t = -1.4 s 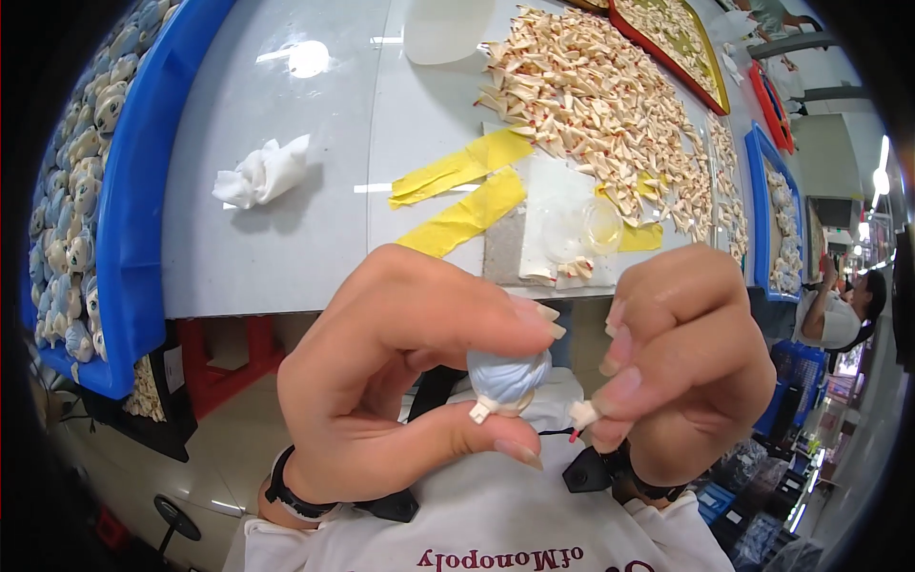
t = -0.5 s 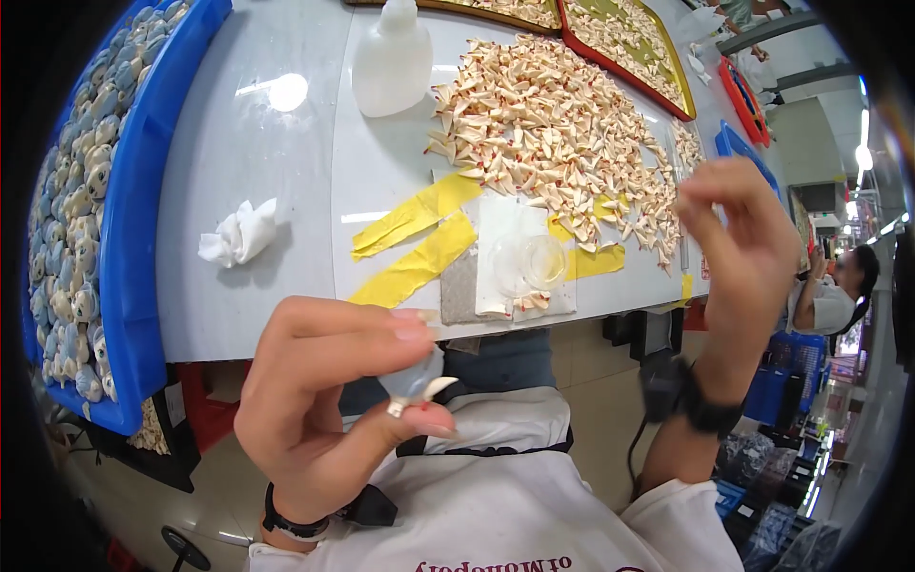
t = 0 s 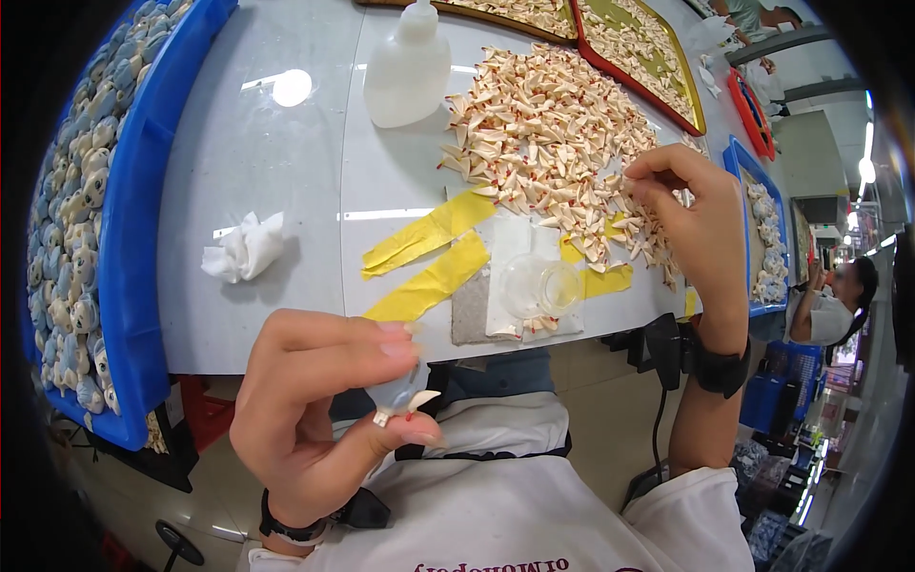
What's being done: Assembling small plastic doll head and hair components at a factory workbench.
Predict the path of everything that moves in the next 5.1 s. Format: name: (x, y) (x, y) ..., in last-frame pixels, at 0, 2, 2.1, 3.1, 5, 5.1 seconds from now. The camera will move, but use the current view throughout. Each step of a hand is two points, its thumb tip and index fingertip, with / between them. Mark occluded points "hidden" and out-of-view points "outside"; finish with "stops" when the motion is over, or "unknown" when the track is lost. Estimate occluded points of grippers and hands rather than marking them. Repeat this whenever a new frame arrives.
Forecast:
blue-haired doll head: (396, 389) (404, 399) (407, 401) (405, 416) (763, 285) (765, 280)
small pointed doll ear: (423, 399) (380, 416) (382, 416) (371, 426) hidden hidden
small pointed doll ear: hidden (568, 270) (572, 271) (565, 352) hidden hidden
left hand: (437, 426)/(391, 353) (431, 428)/(395, 365) (435, 428)/(398, 367) (431, 498)/(388, 365) unknown
right hand: (642, 192)/(641, 178) (602, 284)/(614, 272) (605, 281)/(612, 271) (567, 372)/(596, 347) (764, 288)/(761, 267) (763, 287)/(761, 266)

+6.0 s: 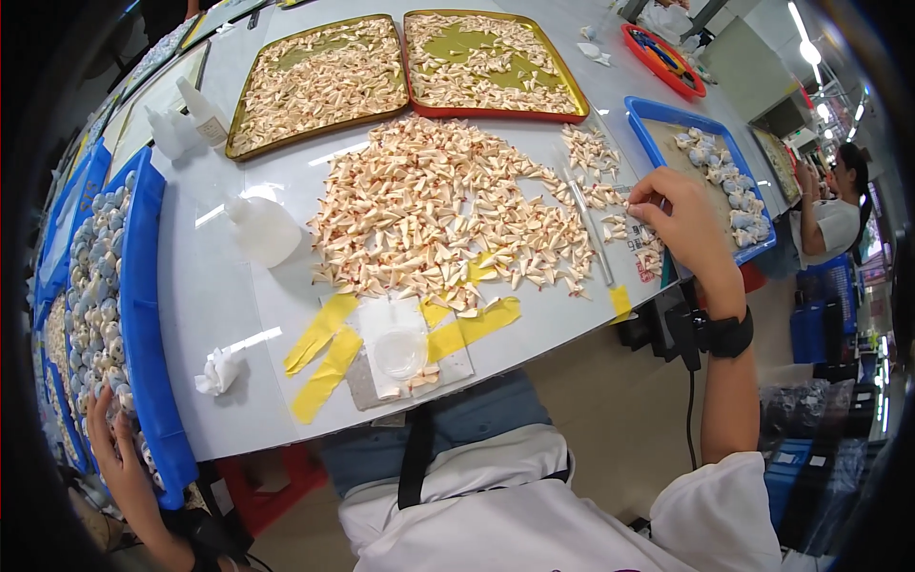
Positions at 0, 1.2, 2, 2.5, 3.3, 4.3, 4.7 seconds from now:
blue-haired doll head: hidden hidden (96, 434) (99, 432) (103, 484) (350, 438) (342, 436)
small pointed doll ear: hidden hidden (666, 231) (662, 284) (608, 254) (404, 355) (404, 342)
left hand: (114, 415)/(104, 390) (116, 417)/(107, 392) (108, 421)/(94, 402) (111, 434)/(96, 424) (114, 486)/(95, 478) (373, 473)/(340, 422) (369, 484)/(341, 413)
right hand: (642, 212)/(643, 201) (628, 202)/(628, 188) (688, 242)/(689, 231) (670, 293)/(673, 280) (616, 258)/(626, 244) (437, 340)/(417, 326) (437, 331)/(420, 320)

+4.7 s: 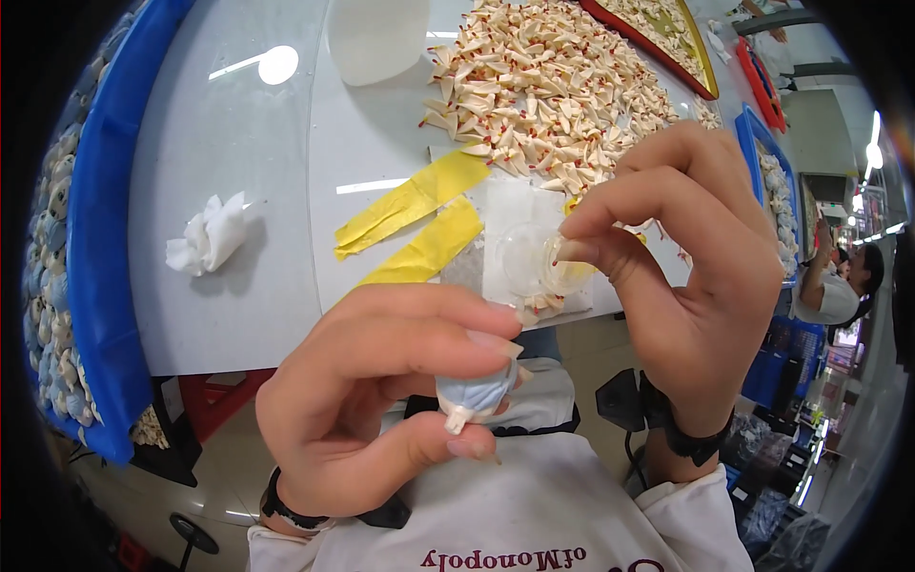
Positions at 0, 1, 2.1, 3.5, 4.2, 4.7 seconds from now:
blue-haired doll head: (475, 386) (541, 438) (333, 364) (384, 390) (408, 422) (420, 446)
small pointed doll ear: (559, 250) (559, 462) (333, 381) hidden hidden hidden
left hand: (521, 469)/(475, 344) (513, 459)/(516, 422) (398, 411)/(316, 319) (407, 424)/(373, 353) (428, 445)/(404, 398) (439, 466)/(419, 434)
right hand: (605, 250)/(615, 231) (555, 448)/(603, 463) (667, 161)/(668, 146) (734, 255)/(726, 238) (728, 261)/(729, 258) (742, 278)/(743, 270)

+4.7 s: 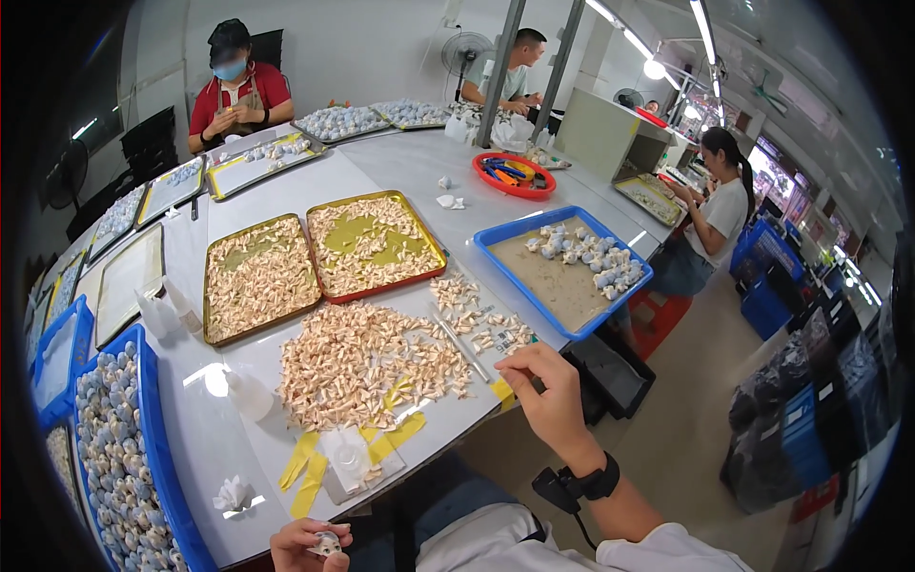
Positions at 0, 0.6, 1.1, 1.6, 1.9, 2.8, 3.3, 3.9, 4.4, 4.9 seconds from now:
blue-haired doll head: (326, 543) (319, 549) (318, 537) (313, 527) (293, 512) (331, 522) (362, 527) (604, 287) (613, 285) (613, 285)
small pointed doll ear: hidden hidden hidden hidden (306, 518) (334, 537) hidden hidden hidden hidden
small pointed doll ear: hidden (453, 387) (363, 447) (373, 442) (362, 453) (360, 520) (376, 522) hidden hidden hidden
left hand: (340, 552)/(324, 539) (335, 556)/(316, 537) (351, 554)/(323, 529) (356, 548)/(330, 521) (335, 533)/(313, 500) (372, 555)/(332, 510) (398, 545)/(352, 526) (207, 566)/(192, 554) (167, 557)/(135, 530) (172, 548)/(143, 522)
right hand: (512, 368)/(509, 363) (459, 382)/(462, 375) (380, 439)/(367, 432) (391, 439)/(374, 437) (372, 450)/(368, 441) (366, 520)/(362, 511) (369, 550)/(345, 498) (613, 291)/(610, 286) (604, 260)/(609, 251) (606, 257)/(605, 255)

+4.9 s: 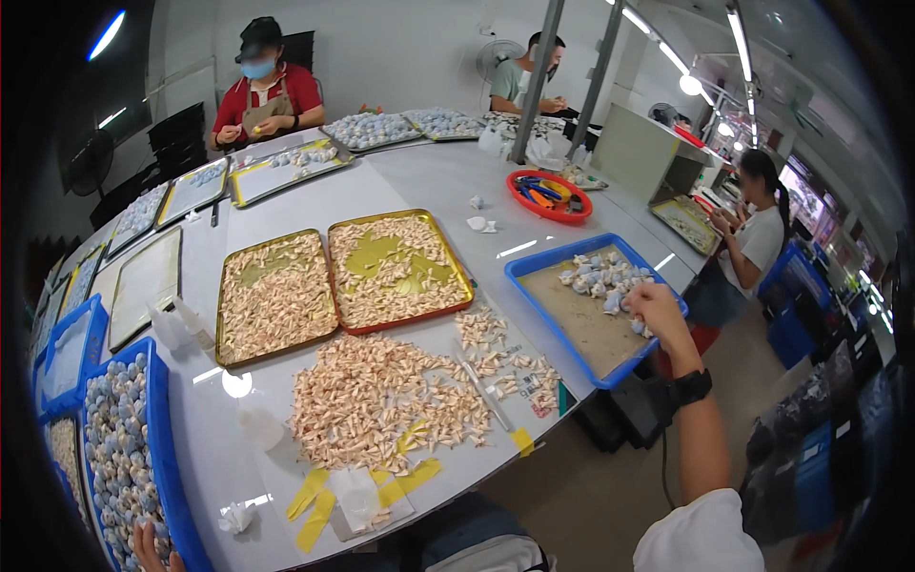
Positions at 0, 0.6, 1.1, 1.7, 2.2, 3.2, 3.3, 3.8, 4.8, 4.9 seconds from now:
left hand: (176, 559)/(148, 531) (172, 558)/(149, 530) outside outside outside stops
right hand: (639, 293)/(637, 290) (581, 379)/(589, 401) outside outside outside outside outside outside outside outside

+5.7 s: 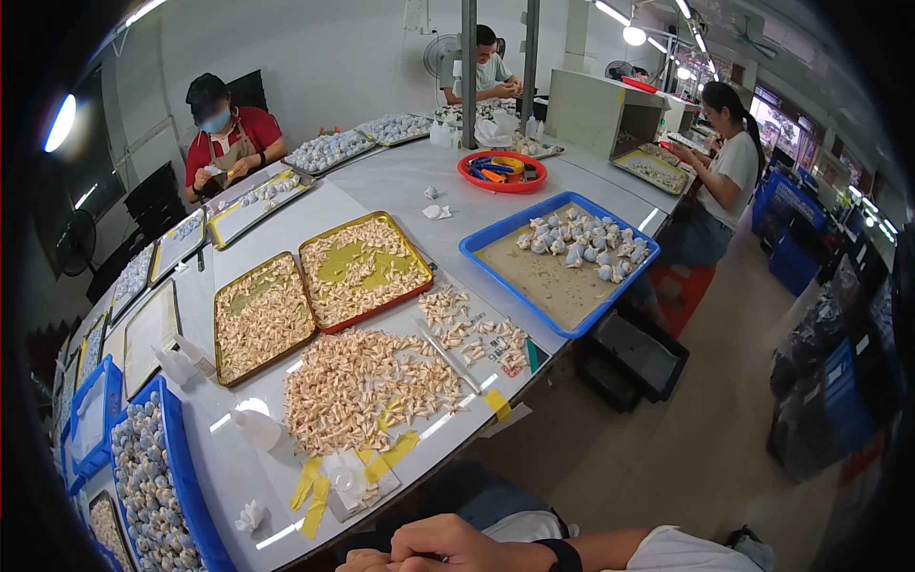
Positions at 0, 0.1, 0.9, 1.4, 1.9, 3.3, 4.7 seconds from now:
left hand: outside/(391, 567) (410, 571)/(389, 564) outside outside/(392, 571) outside/(396, 571) outside (428, 553)/(420, 549)
right hand: outside/(407, 569) (392, 570)/(406, 566) outside/(411, 565) outside/(409, 565) outside/(411, 566) outside/(412, 565) (425, 536)/(437, 535)

